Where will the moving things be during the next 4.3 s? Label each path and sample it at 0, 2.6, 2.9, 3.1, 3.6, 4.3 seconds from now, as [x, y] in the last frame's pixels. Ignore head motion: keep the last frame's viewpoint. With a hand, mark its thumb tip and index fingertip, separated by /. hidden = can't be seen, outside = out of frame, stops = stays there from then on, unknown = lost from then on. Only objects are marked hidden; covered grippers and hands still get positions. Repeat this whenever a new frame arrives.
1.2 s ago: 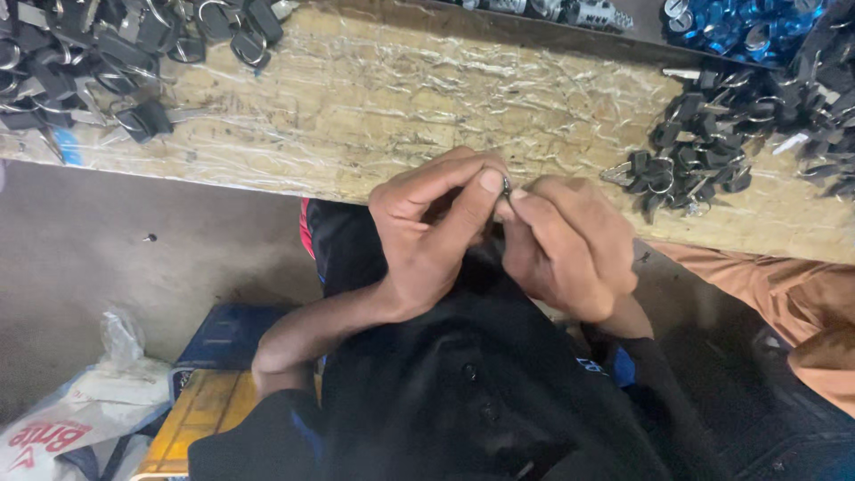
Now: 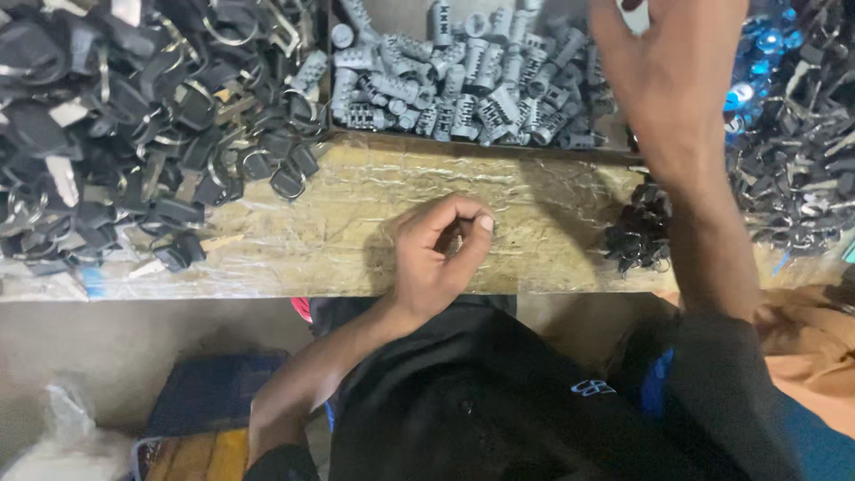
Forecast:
grey lock cylinder: hidden [492, 221] [479, 221] [520, 264] [496, 344] [473, 273]
blue lock cap: hidden hidden hidden [537, 252] [507, 334] [480, 273]
left hand: [488, 216]/[487, 221] [480, 220]/[484, 215] [470, 212]/[473, 207] [503, 259]/[503, 253] [486, 327]/[483, 305] [470, 269]/[467, 263]
right hand: outside [644, 40]/[645, 44] [642, 68]/[641, 67] [537, 259]/[548, 252] [494, 341]/[512, 321] [583, 255]/[607, 251]

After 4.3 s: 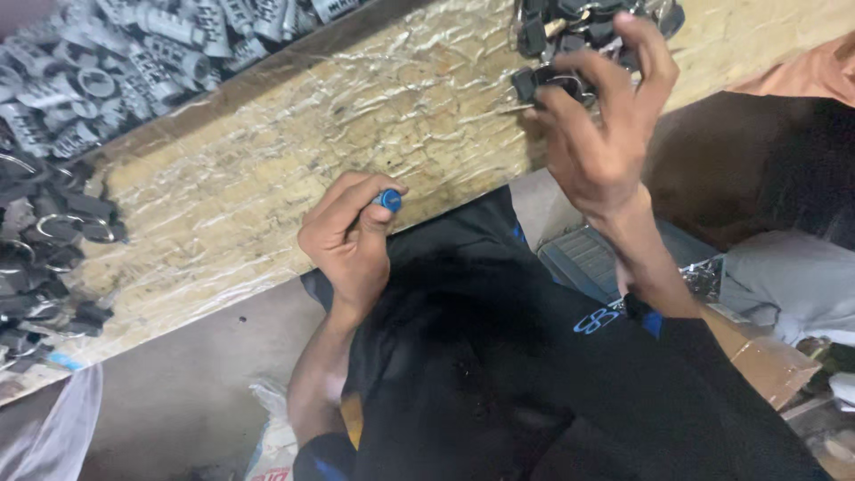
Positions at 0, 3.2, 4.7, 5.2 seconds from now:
grey lock cylinder: [385, 203] [331, 121] stops
blue lock cap: [390, 199] [352, 117] stops
pair of black-headed keys on a ring: [545, 88] [384, 116] stops
left hand: [385, 199]/[390, 190] [321, 136]/[326, 140] [341, 133]/[334, 137] [338, 122]/[331, 122]
right hand: [525, 109]/[546, 89] outside unknown

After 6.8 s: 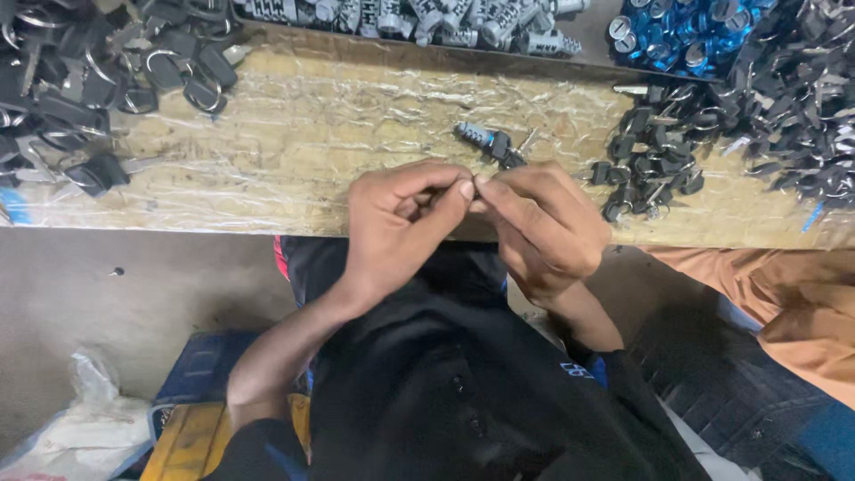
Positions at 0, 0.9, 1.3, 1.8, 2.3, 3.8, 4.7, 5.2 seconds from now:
pair of black-headed keys on a ring: [509, 151] [509, 151] [509, 151] [509, 151] [509, 151] [509, 151] [509, 151] [534, 158]
grey lock cylinder: hidden hidden [528, 186] [501, 198] [488, 200] [438, 146] [489, 240] [423, 166]
blue lock cap: hidden hidden hidden hidden hidden hidden [498, 238] [433, 166]
left hand: [467, 189]/[475, 184] [463, 148]/[471, 149] [486, 177]/[502, 194] [480, 192]/[479, 206] [478, 192]/[459, 195] [437, 137]/[436, 128] [509, 239]/[515, 228] [440, 175]/[437, 158]
right hand: [488, 199]/[489, 177] outside [538, 194]/[562, 172] [496, 211]/[514, 188] [486, 211]/[504, 190] outside [477, 260]/[500, 247] [547, 164]/[556, 134]

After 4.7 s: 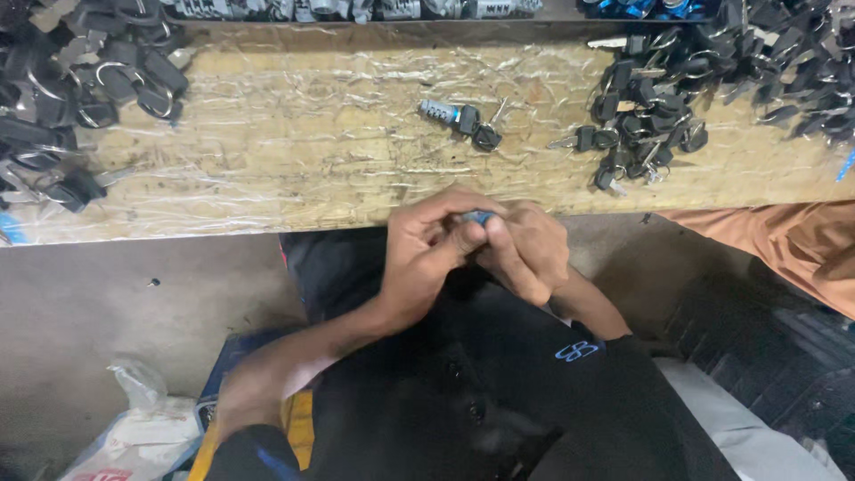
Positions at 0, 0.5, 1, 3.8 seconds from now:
grey lock cylinder: [437, 111] [451, 116] [444, 142] hidden
blue lock cap: [454, 116] [469, 118] [447, 139] hidden
pair of black-headed keys on a ring: [480, 130] [508, 128] [462, 152] hidden
grey lock cylinder: [473, 219] [396, 150] [408, 169] hidden
blue lock cap: [482, 216] [407, 149] [418, 168] hidden
left hand: [490, 217]/[497, 204] [414, 157]/[411, 140] [420, 178]/[423, 158] [418, 129]/[417, 127]
right hand: [468, 242]/[485, 226] [528, 134]/[531, 100] [467, 168]/[482, 155] outside

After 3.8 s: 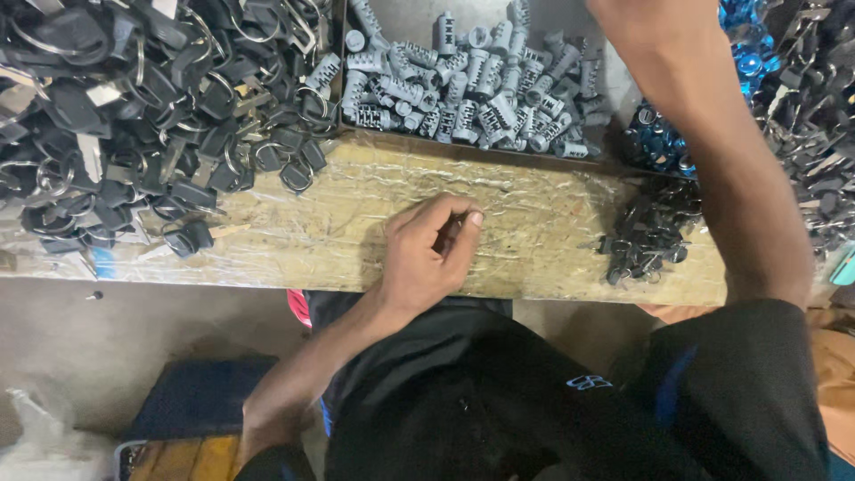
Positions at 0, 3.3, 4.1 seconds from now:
left hand: [477, 217]/[474, 215] [458, 184]/[462, 190] [491, 239]/[498, 236]
right hand: outside [512, 68]/[506, 73] [511, 246]/[532, 242]

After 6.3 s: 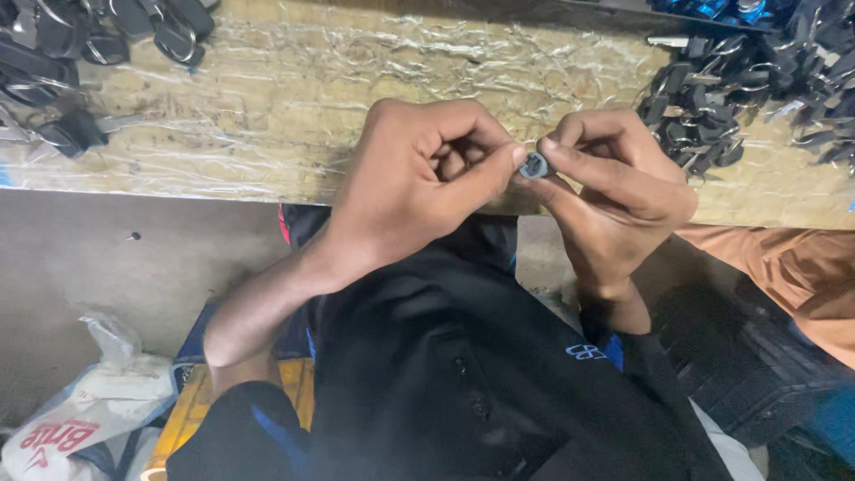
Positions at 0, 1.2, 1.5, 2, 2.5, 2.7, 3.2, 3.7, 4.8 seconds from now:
grey lock cylinder: [533, 166] [512, 142] [511, 155] [518, 164] [532, 159] [510, 165] [455, 112] [451, 106] [493, 170]
left hand: [515, 156]/[507, 167] [490, 136]/[498, 121] [494, 141]/[496, 138] [500, 157]/[501, 145] [501, 168]/[518, 133] [511, 169]/[502, 145] [454, 115]/[446, 107] [454, 112]/[446, 98] [506, 164]/[514, 153]
right hand: [525, 177]/[545, 145] [503, 156]/[527, 124] [502, 165]/[527, 137] [510, 178]/[535, 149] [522, 175]/[538, 147] [497, 190]/[523, 163] outside outside [509, 196]/[526, 171]

